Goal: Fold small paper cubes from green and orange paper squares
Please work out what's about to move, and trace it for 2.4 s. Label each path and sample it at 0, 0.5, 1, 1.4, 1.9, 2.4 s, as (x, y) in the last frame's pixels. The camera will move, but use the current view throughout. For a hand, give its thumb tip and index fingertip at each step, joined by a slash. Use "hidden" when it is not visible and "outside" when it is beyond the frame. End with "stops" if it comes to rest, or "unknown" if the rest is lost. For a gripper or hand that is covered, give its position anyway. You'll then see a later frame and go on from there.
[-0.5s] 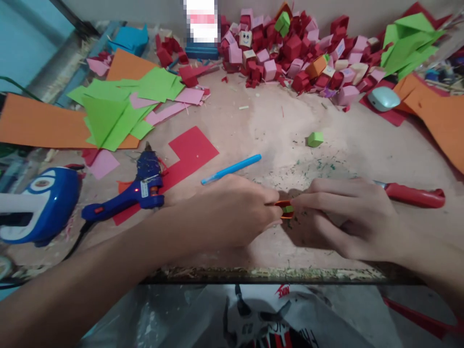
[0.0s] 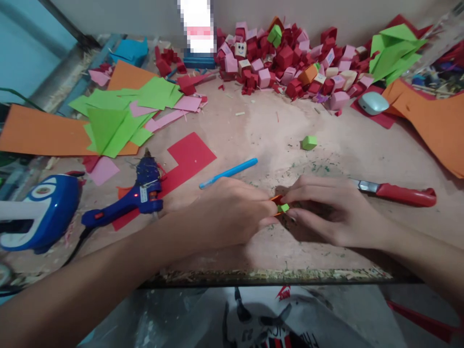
small green folded paper piece: (284, 208) (290, 202) (290, 207) (284, 213) (293, 208) (293, 204)
left hand: (275, 218)/(261, 221) (284, 223)/(262, 208) (281, 223)/(275, 209) (280, 215)/(269, 206) (286, 223)/(270, 203) (291, 234)/(265, 209)

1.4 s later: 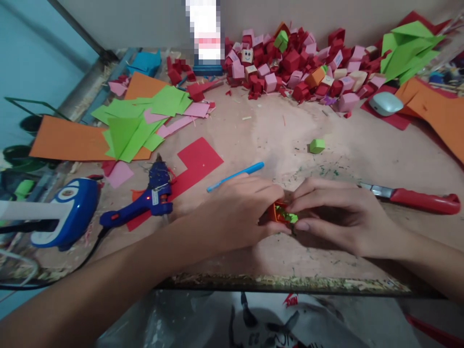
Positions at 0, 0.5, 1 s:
small green folded paper piece: (291, 218) (300, 214) (300, 209)
left hand: (287, 220)/(275, 210) (293, 228)/(277, 208) (298, 240)/(272, 213)
right hand: (297, 226)/(289, 220) (301, 222)/(293, 218) (304, 213)/(296, 214)

